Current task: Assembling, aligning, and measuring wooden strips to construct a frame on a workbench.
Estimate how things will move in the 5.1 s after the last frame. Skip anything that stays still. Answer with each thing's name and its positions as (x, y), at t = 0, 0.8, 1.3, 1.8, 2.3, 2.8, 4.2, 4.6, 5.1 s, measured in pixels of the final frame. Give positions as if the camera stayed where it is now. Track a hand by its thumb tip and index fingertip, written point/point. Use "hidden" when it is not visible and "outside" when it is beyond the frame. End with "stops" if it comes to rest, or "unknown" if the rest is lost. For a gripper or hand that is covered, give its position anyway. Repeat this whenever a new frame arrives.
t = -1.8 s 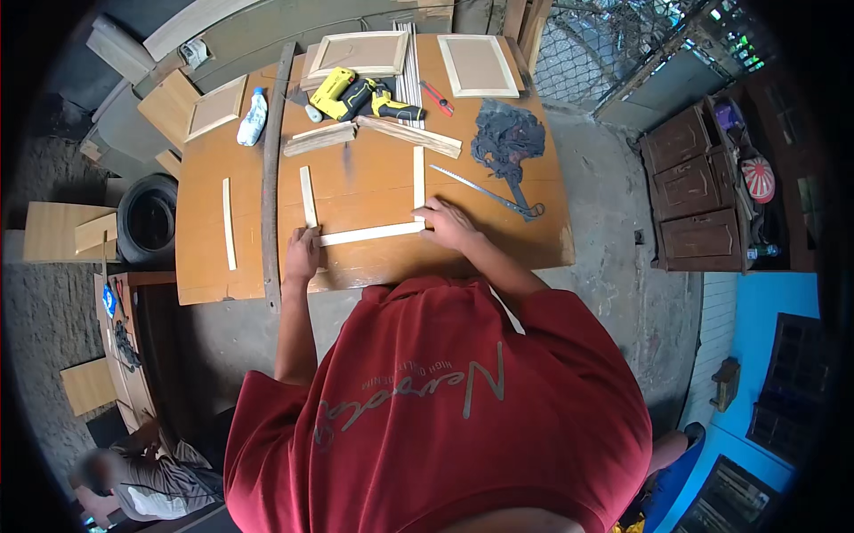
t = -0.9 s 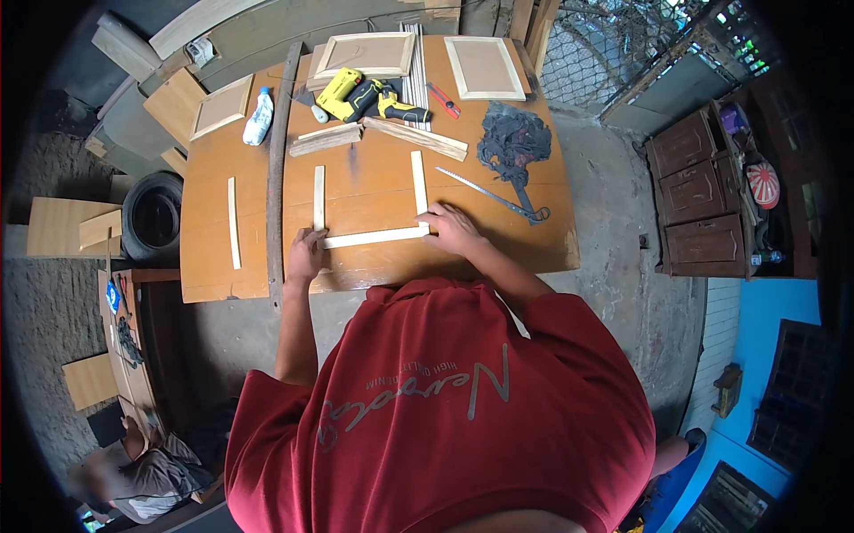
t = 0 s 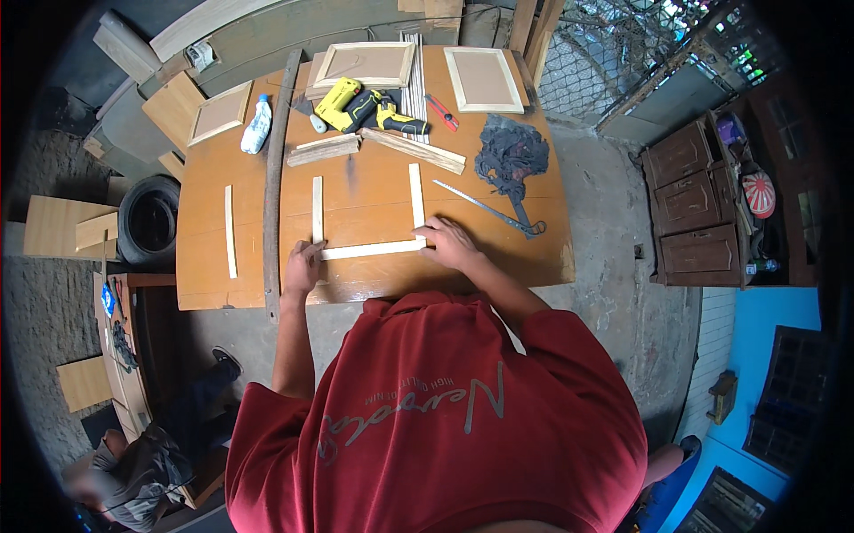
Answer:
short pale wooden strip: (318, 209) (318, 209) (318, 208) (318, 210) (319, 211) (316, 213) (318, 230) stops
short pale wooden strip: (416, 199) (417, 198) (416, 198) (416, 201) (415, 201) (411, 206) (413, 213) stops
long pale wooden strip: (372, 249) (372, 248) (372, 248) (370, 249) (371, 249) (369, 254) (367, 268) stops
left hand: (317, 257)/(324, 243) (318, 253)/(324, 242) (317, 252)/(324, 239) (318, 258)/(320, 238) (320, 256)/(321, 246) (324, 262)/(322, 252) (334, 261)/(321, 257) (347, 270)/(321, 261) (332, 276)/(321, 269)
right hand: (425, 250)/(415, 233) (426, 249)/(415, 231) (426, 248)/(415, 232) (426, 249)/(422, 224) (426, 251)/(422, 233) (425, 256)/(422, 240) (429, 243)/(445, 242) (428, 242)/(444, 246) (429, 247)/(443, 253)

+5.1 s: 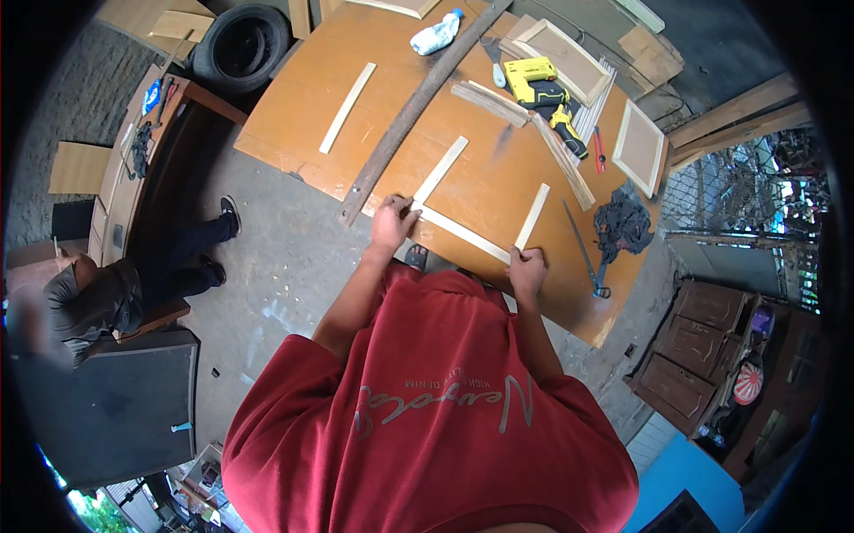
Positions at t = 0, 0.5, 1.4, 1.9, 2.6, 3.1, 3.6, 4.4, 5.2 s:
left hand: (418, 212)/(411, 199) (419, 213)/(414, 201) (421, 212)/(415, 201) (423, 214)/(415, 197) (418, 229)/(417, 210) (402, 302)/(383, 284) (412, 359)/(406, 362) (388, 263)/(380, 254) (379, 326)/(369, 324)
right hand: (514, 246)/(521, 258) (514, 247)/(520, 258) (512, 251)/(518, 261) (527, 247)/(531, 256) (538, 252)/(532, 255) (543, 269)/(537, 268) (536, 272)/(530, 270) (514, 255)/(517, 245) (513, 246)/(519, 233)

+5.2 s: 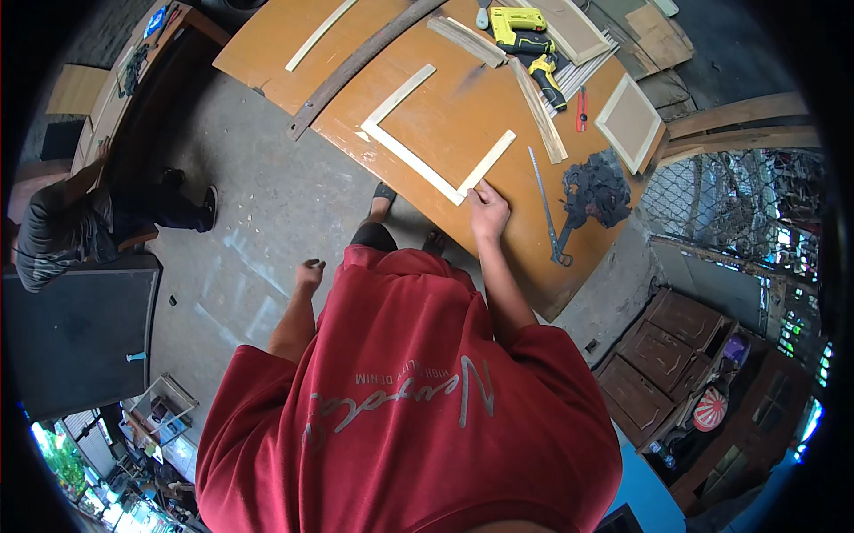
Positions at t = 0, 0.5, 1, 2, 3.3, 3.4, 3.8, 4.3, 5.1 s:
long pale wooden strip: (318, 32) (318, 32) (318, 32) (318, 32) (339, 24) (355, 14) (412, 88) (421, 99) (491, 85)
left hand: (325, 261)/(317, 259) (327, 253)/(320, 252) (285, 199)/(285, 197) (284, 204)/(285, 208) (313, 62)/(311, 60) (323, 57)/(323, 53) (381, 96)/(387, 86) (387, 102)/(394, 89) (408, 130)/(382, 108)
right hand: (472, 192)/(482, 180) (485, 186)/(488, 181) (503, 166)/(510, 166) (470, 150)/(475, 157) (493, 152)/(501, 150) (486, 145)/(499, 143) (446, 120)/(464, 92) (455, 134)/(465, 122) (507, 110)/(513, 99)

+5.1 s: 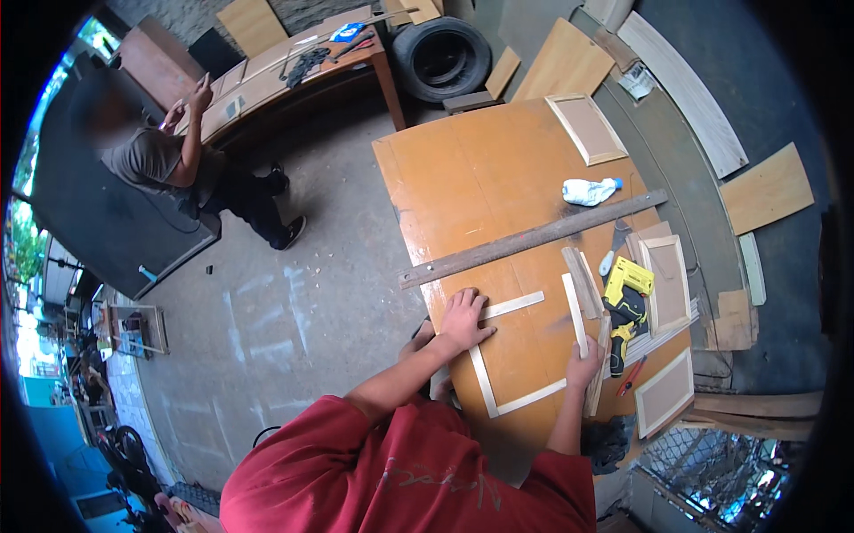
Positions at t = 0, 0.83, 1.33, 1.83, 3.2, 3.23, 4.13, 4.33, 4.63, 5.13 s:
long pale wooden strip: (576, 320) (561, 321) (559, 322) (557, 323) (558, 329) stops
left hand: (491, 328)/(483, 296) (485, 317)/(480, 302) (485, 315)/(479, 302) (486, 314)/(479, 302) (471, 307)/(467, 292) (465, 307)/(462, 293) (373, 371)/(368, 373) (365, 355)/(363, 359) (382, 315)/(382, 316) (475, 297)/(475, 289)
right hand: (576, 343)/(586, 336) (563, 353)/(573, 341) (563, 354)/(571, 340) (562, 354)/(570, 339) (573, 365)/(576, 353) (573, 366)/(576, 355) (563, 354)/(570, 339) (568, 350)/(576, 339) (569, 370)/(570, 371) (530, 382)/(545, 388)

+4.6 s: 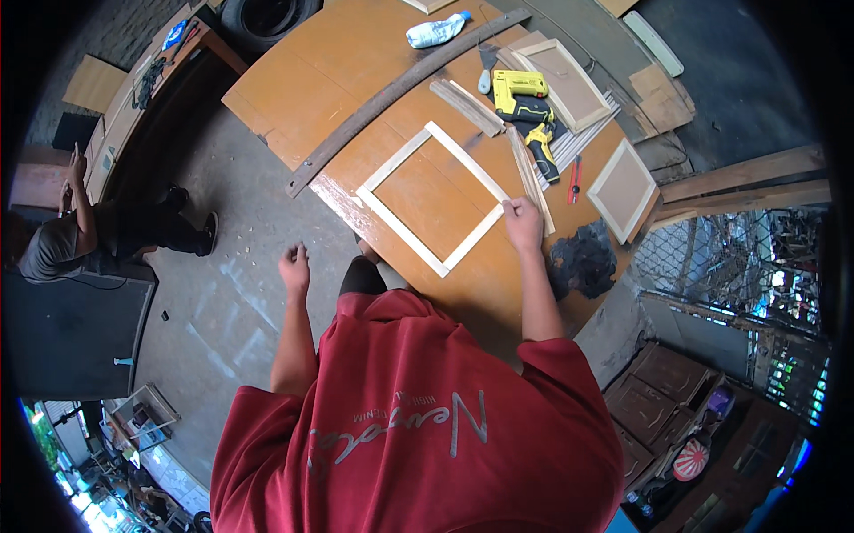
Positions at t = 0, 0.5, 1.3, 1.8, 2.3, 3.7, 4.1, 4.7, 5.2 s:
short pale wooden strip: (474, 236) (477, 236) (406, 170) stops
left hand: (302, 244)/(304, 245) (371, 175)/(369, 169) (380, 182)/(383, 180) (382, 183)/(383, 180) (381, 182)/(383, 180) (359, 216)/(367, 177) (361, 208)/(373, 172) (365, 206)/(377, 188) unknown
right hand: (504, 202)/(508, 204) (472, 231)/(493, 233) (414, 175)/(431, 171) (416, 168)/(429, 169) (416, 166)/(428, 168) (483, 178)/(493, 163) (420, 168)/(441, 146) (438, 153)/(446, 134) (442, 152)/(446, 131)

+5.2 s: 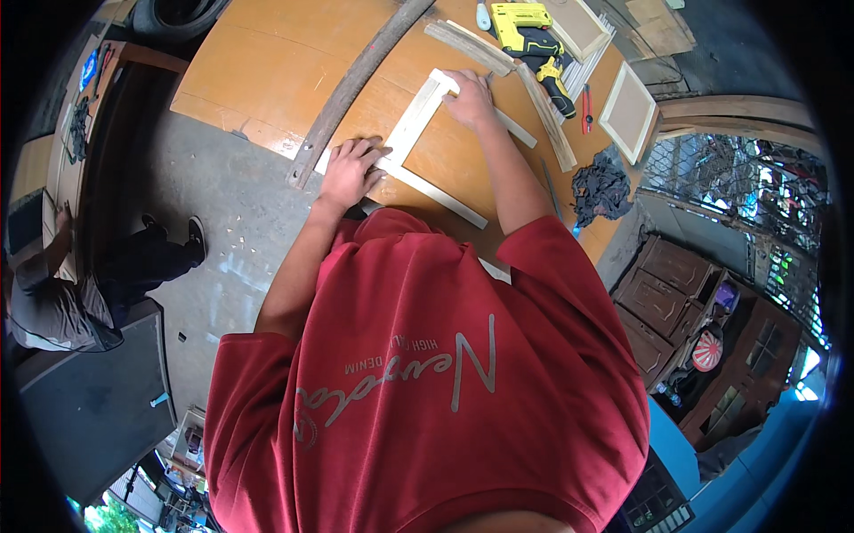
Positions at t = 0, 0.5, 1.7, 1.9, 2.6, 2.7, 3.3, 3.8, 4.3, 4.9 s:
short pale wooden strip: (420, 124) (420, 124) (441, 135) (466, 151) (500, 173) (500, 173) (496, 175) (495, 175) (502, 178) (504, 176)
right hand: (445, 96)/(444, 71) (444, 94)/(443, 70) (430, 136)/(459, 117) (455, 153)/(483, 135) (508, 155)/(533, 143) (514, 141)/(534, 124) (512, 139)/(517, 125) (511, 135)/(515, 122) stops

